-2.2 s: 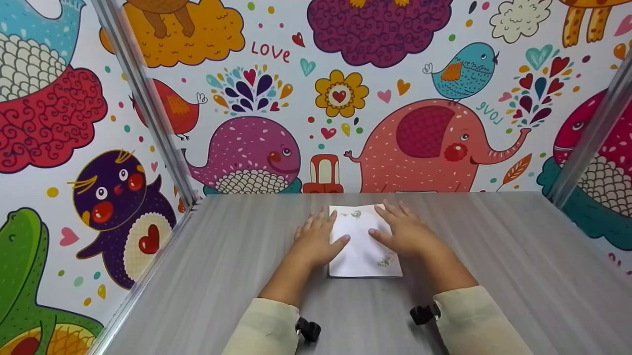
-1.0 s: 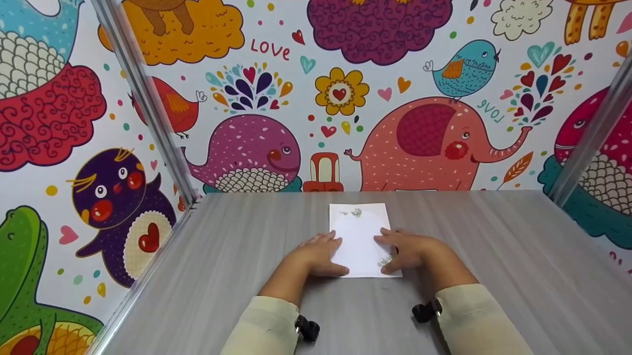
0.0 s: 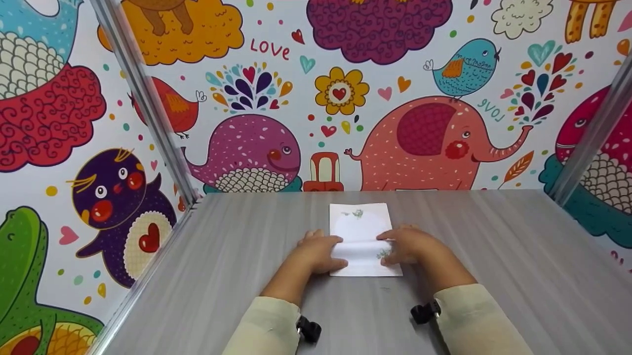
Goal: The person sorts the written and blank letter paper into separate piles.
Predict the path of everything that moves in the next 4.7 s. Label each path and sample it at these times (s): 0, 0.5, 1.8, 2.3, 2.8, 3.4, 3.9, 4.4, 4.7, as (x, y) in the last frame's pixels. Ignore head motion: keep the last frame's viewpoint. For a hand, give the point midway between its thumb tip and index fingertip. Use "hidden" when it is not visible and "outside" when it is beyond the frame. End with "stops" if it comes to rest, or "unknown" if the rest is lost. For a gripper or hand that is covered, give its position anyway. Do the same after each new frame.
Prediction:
blank white floral letter sheet: (362, 238) (362, 235) (368, 221) (397, 222) (430, 227) (435, 234) (440, 240) stops
left hand: (345, 257) (338, 243) (336, 229) (369, 239) (394, 238) (403, 244) (410, 250) (409, 247) (392, 236)
right hand: (379, 257) (385, 243) (401, 227) (431, 227) (462, 232) (470, 240) unknown

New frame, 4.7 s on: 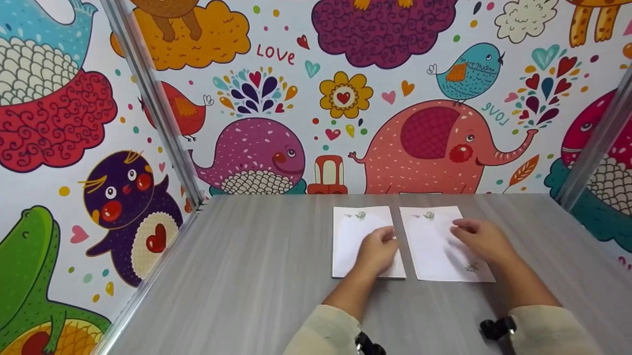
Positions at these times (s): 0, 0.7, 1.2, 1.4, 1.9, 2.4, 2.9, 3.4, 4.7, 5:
left hand: (395, 239) (338, 222) (338, 225) (340, 230) (344, 238) (350, 257) (349, 261) (348, 260) (335, 241) (335, 241)
right hand: (450, 230) (397, 223) (388, 228) (385, 233) (384, 244) (382, 260) (383, 263) (384, 263) (395, 236) (397, 237)

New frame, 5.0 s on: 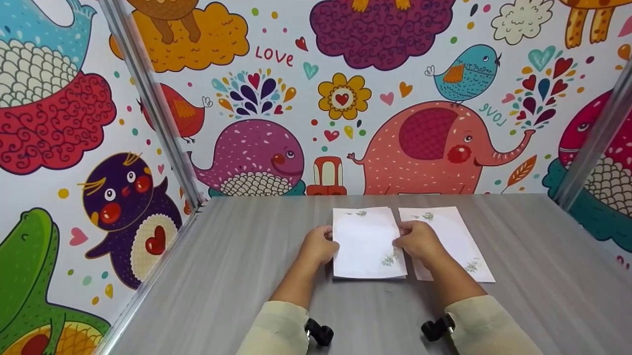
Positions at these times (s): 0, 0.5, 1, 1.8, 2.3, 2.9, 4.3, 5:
blank white floral letter sheet: (366, 242) (368, 229) (383, 228) (436, 229) (443, 237) (444, 242) stops
left hand: (335, 242) (335, 237) (351, 234) (399, 238) (406, 242) (412, 247) (397, 241) (354, 228)
right hand: (396, 238) (396, 229) (415, 226) (469, 231) (475, 233) (478, 238) (464, 232) (408, 223)

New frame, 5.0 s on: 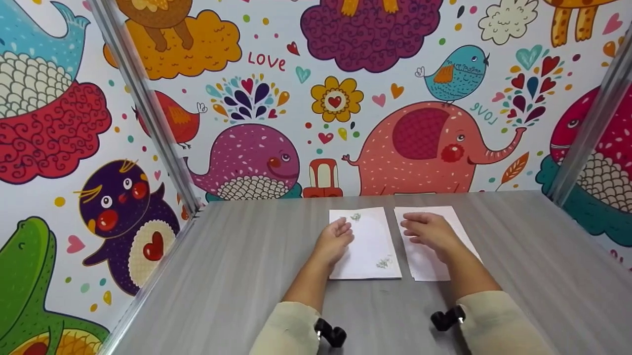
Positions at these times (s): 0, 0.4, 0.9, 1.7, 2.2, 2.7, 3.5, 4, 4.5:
written white floral letter sheet: (362, 242) (362, 242) (362, 242) (362, 243) (361, 242) (361, 242) (360, 237) (351, 232) (318, 234)
left hand: (350, 229) (329, 228) (332, 237) (352, 262) (351, 261) (346, 257) (330, 244) (318, 241) (287, 241)
right hand: (403, 222) (389, 222) (384, 236) (377, 266) (377, 263) (378, 262) (389, 242) (381, 235) (349, 237)

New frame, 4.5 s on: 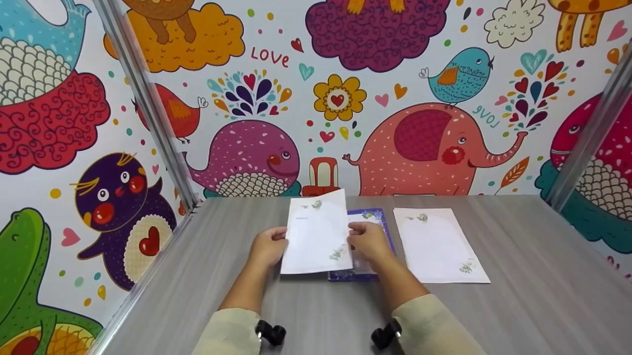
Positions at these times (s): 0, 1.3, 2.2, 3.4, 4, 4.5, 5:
written white floral letter sheet: (317, 233) (288, 243) stops
left hand: (286, 239) (251, 245) (291, 233) (341, 247) (348, 260) stops
right hand: (348, 236) (315, 248) (349, 233) (379, 245) (378, 264) stops

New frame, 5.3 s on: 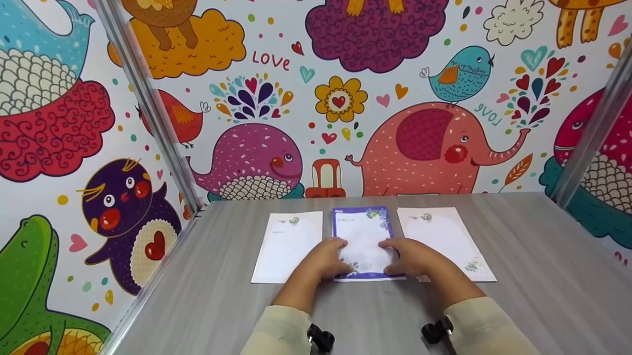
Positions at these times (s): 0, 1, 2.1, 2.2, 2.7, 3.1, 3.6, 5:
purple-bordered written letter sheet: (364, 242) (365, 243) (353, 231) (349, 230) (310, 235) (293, 240) (291, 247) (290, 248)
left hand: (350, 261) (346, 254) (321, 237) (317, 237) (278, 240) (261, 242) (256, 248) (320, 232)
right hand: (381, 265) (382, 255) (386, 233) (382, 233) (343, 237) (323, 242) (318, 251) (374, 232)

